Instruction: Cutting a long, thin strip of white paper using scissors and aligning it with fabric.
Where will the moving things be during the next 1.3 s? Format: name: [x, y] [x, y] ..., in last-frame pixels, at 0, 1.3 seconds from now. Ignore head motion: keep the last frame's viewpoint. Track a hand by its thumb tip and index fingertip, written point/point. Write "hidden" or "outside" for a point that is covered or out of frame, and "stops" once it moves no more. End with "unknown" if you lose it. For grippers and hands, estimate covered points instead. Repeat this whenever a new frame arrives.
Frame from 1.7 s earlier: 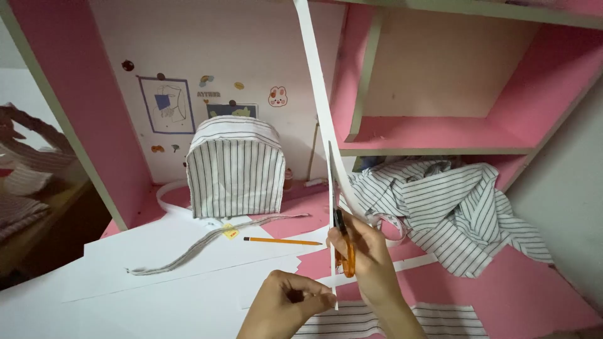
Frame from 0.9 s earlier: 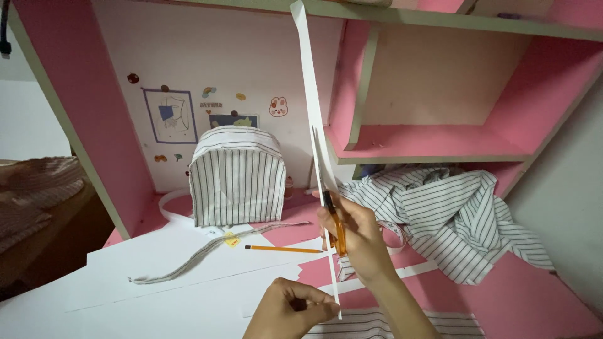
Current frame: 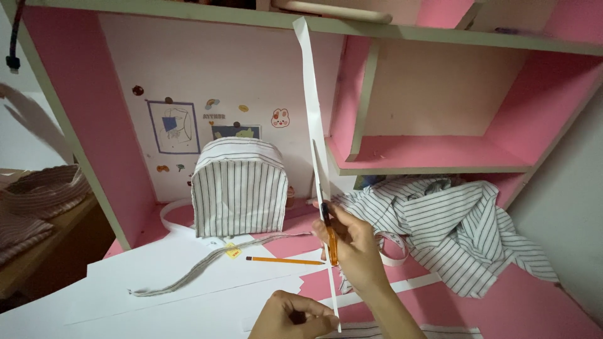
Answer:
right hand: [313, 223]/[313, 202] [335, 225]/[325, 226]

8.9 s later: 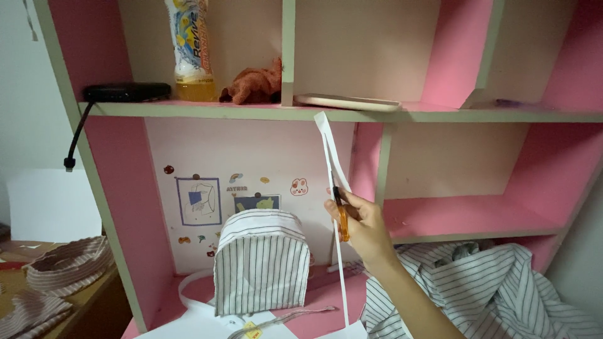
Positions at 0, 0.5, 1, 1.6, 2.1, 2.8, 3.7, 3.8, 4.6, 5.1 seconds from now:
orange-handled scissors: [337, 195] [338, 197] [340, 198] [344, 198] [347, 199] [353, 221] [357, 235] [358, 235] [363, 230] [365, 227]
thin white paper strip: hidden hidden [336, 234] [341, 221] [344, 225] [350, 235] [347, 245] [345, 245] [356, 248] [357, 247]
wider white paper strip: hidden hidden [341, 180] [345, 179] [343, 177] [345, 189] [353, 202] [353, 202] [351, 220] [357, 215]
right hand: [326, 201]/[329, 191] [323, 204]/[328, 188] [327, 208]/[329, 191] [333, 211]/[333, 193] [337, 214]/[335, 195] [355, 238]/[340, 231] [371, 257]/[343, 245] [376, 257]/[344, 251] [372, 254]/[355, 227] [378, 249]/[353, 223]

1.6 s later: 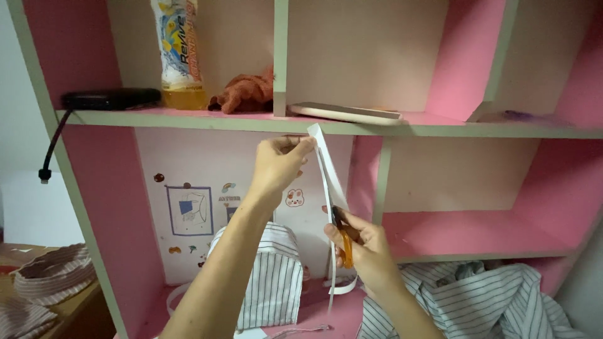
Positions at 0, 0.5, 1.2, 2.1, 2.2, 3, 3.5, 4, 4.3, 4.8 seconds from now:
orange-handled scissors: [337, 215] [340, 217] [345, 242] [347, 258] [348, 259] [354, 254] [355, 253] [359, 250] [357, 249] [354, 244]
thin white paper strip: [333, 240] [335, 245] [340, 259] [335, 271] [333, 271] [345, 275] stops
wider white paper strip: [339, 195] [336, 194] [337, 208] [344, 223] [344, 223] [343, 243] [349, 237] [354, 241] [354, 237] [352, 225]
left hand: [312, 137]/[316, 145] [310, 136]/[315, 145] [315, 154]/[316, 166] [315, 168]/[318, 179] [314, 169]/[318, 179] [329, 187]/[333, 196] [333, 192]/[334, 199] [341, 196]/[340, 203] [339, 196]/[340, 204] [334, 190]/[337, 196]
right hand: [325, 230]/[326, 208] [328, 233]/[328, 211] [346, 261]/[331, 251] [360, 285]/[333, 268] [365, 287]/[334, 275] [361, 283]/[346, 249] [366, 281]/[343, 246] [357, 275]/[342, 233] [354, 275]/[339, 234] [341, 264]/[338, 238]

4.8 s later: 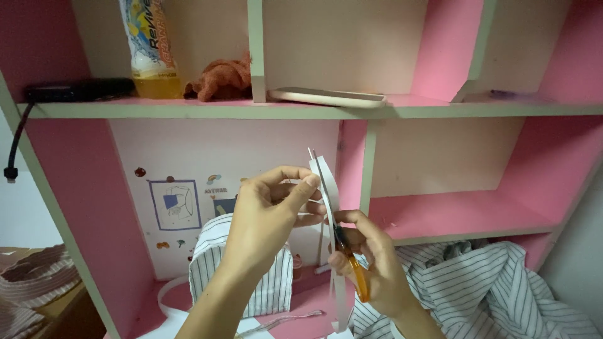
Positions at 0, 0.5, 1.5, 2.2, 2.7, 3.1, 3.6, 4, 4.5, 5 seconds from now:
orange-handled scissors: [338, 231] [334, 221] [309, 167] [306, 164] [313, 171] [302, 185] [358, 327] outside outside outside
thin white paper strip: [332, 264] [330, 261] [315, 227] [306, 225] [304, 228] [305, 253] [234, 296] [335, 326] [390, 327] outside
wider white paper strip: [335, 212] [332, 204] [307, 162] [304, 156] [319, 195] stops
left hand: [316, 177]/[319, 183] [313, 172]/[316, 179] [286, 124]/[289, 135] [290, 119]/[290, 136] [295, 119]/[293, 138] [284, 125]/[278, 155] [208, 174]/[224, 204] [338, 205]/[335, 231] [382, 199]/[395, 244] [406, 213]/[415, 275]
right hand: [325, 252]/[323, 226] [319, 249]/[321, 219] [299, 196]/[308, 167] [291, 192]/[301, 165] [294, 196]/[303, 163] [290, 197]/[287, 177] [363, 335]/[364, 300] outside [402, 297]/[395, 299] [414, 257]/[409, 244]

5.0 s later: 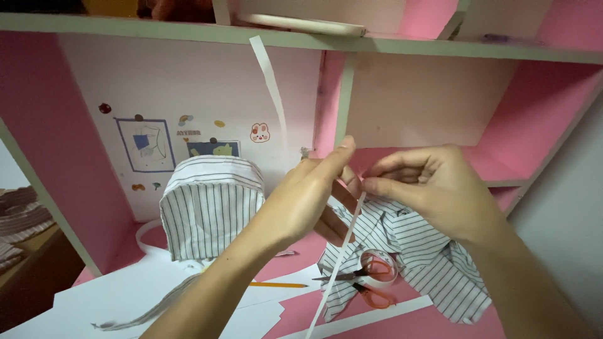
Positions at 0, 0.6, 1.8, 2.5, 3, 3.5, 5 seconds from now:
thin white paper strip: [338, 259] [337, 262] [324, 265] [321, 266] [322, 268] [313, 275] [374, 257]
left hand: [352, 136]/[356, 198] [352, 143]/[356, 208] [368, 177]/[347, 235] [367, 175]/[350, 236] [367, 175]/[349, 236] [361, 210]/[341, 238] [316, 193]/[328, 194]
right hand: [364, 188]/[362, 177] [378, 178]/[369, 156] [364, 203]/[371, 185] [364, 207]/[377, 184] [363, 208]/[384, 190] [366, 209]/[381, 196] [422, 157]/[457, 148]

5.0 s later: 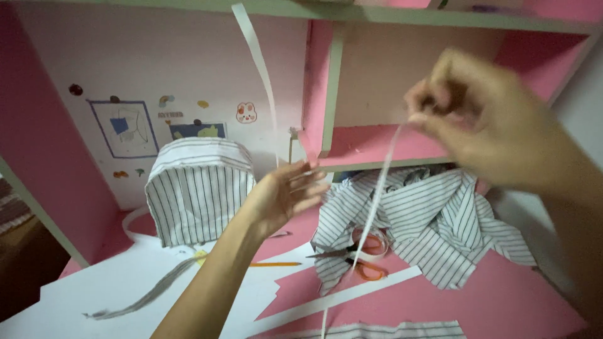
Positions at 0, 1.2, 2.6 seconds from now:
thin white paper strip: [367, 226] [405, 169] [329, 306]
left hand: [308, 169]/[319, 170] [322, 284]/[323, 289] [224, 335]/[228, 327]
right hand: [413, 125]/[448, 113] [493, 60]/[539, 40] [423, 274]/[440, 275]

